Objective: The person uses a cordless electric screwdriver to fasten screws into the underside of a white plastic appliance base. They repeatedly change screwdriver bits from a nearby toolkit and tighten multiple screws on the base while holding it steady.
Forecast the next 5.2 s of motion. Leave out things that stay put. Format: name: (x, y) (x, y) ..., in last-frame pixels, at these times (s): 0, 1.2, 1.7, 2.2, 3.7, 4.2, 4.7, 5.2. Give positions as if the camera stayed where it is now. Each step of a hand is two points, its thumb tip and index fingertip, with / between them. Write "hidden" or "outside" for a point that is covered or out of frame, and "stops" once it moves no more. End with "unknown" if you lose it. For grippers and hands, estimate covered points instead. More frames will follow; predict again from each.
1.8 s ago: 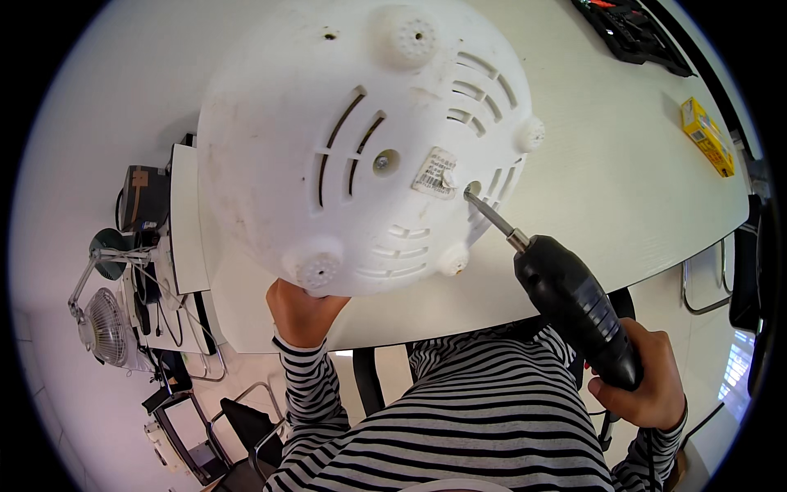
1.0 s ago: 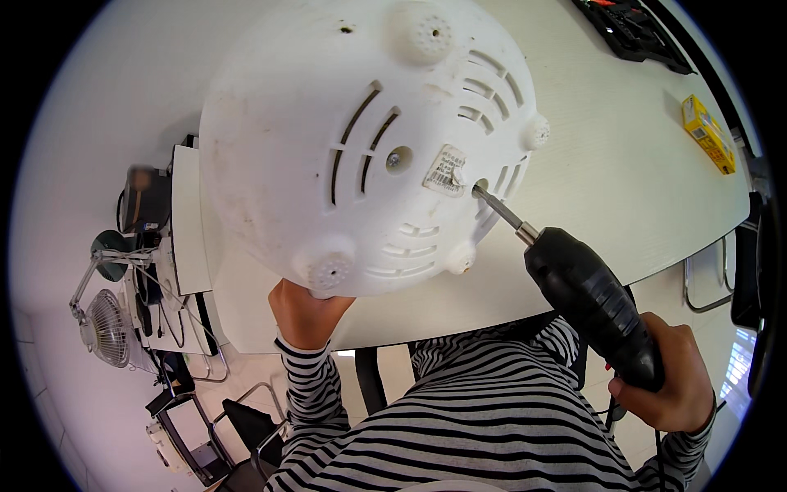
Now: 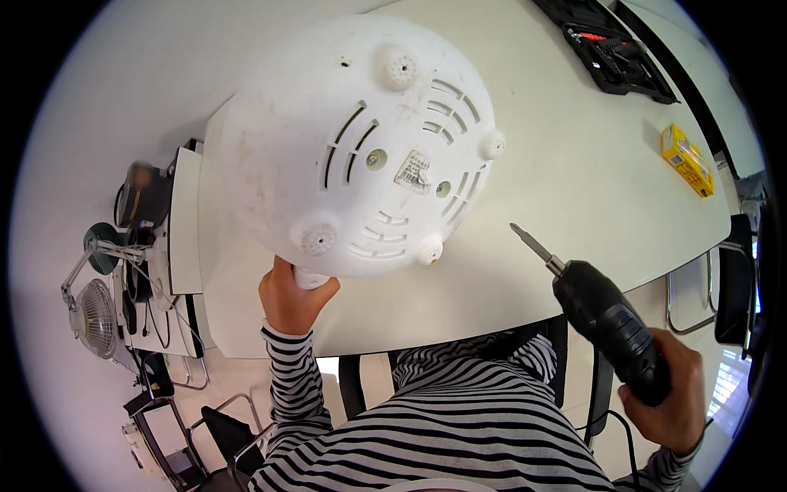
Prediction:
black electric screwdriver: (604, 317) (548, 283) (549, 284) (555, 283) stops
right hand: (629, 394)/(645, 338) (578, 371)/(585, 331) (582, 372)/(591, 331) (589, 372)/(600, 330) stops

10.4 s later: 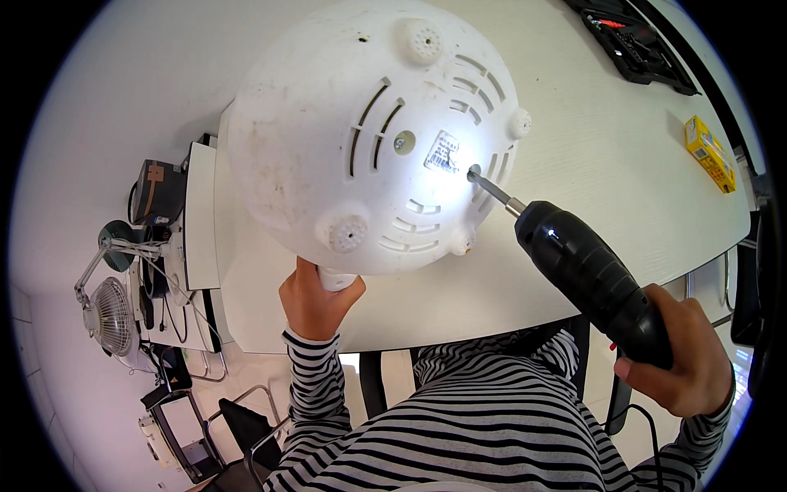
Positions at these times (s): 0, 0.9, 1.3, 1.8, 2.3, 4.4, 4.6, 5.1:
right hand: (623, 378)/(632, 320) (622, 374)/(632, 318) (623, 374)/(633, 316) (625, 374)/(637, 314) (628, 371)/(637, 312) (633, 362)/(642, 304) stops

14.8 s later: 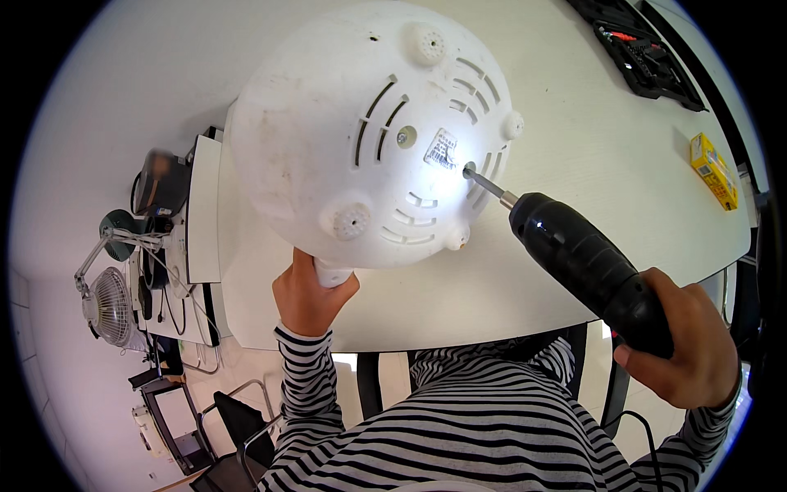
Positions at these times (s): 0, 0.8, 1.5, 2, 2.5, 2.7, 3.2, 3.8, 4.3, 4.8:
white plastic electric pot: (373, 133) (370, 132) (369, 132) (368, 136) (355, 149) (352, 152) (356, 150) (369, 140) (359, 145) (355, 144)
black electric screwdriver: (584, 258) (583, 255) (582, 257) (612, 284) (590, 273) (583, 274) (582, 278) (573, 271) (566, 279) (565, 281)
left hand: (347, 270)/(315, 227) (346, 269)/(314, 227) (345, 269)/(311, 228) (339, 265)/(311, 231) (343, 267)/(326, 242) (349, 263)/(327, 237) (352, 262)/(333, 238) (348, 274)/(325, 242) stops
right hand: (625, 364)/(634, 304) (626, 360)/(637, 301) (624, 363)/(638, 303) (638, 380)/(651, 320) (612, 353)/(623, 286) (607, 343)/(619, 282) (609, 344)/(622, 281) (603, 337)/(601, 303) (602, 346)/(605, 281) (600, 354)/(601, 286)

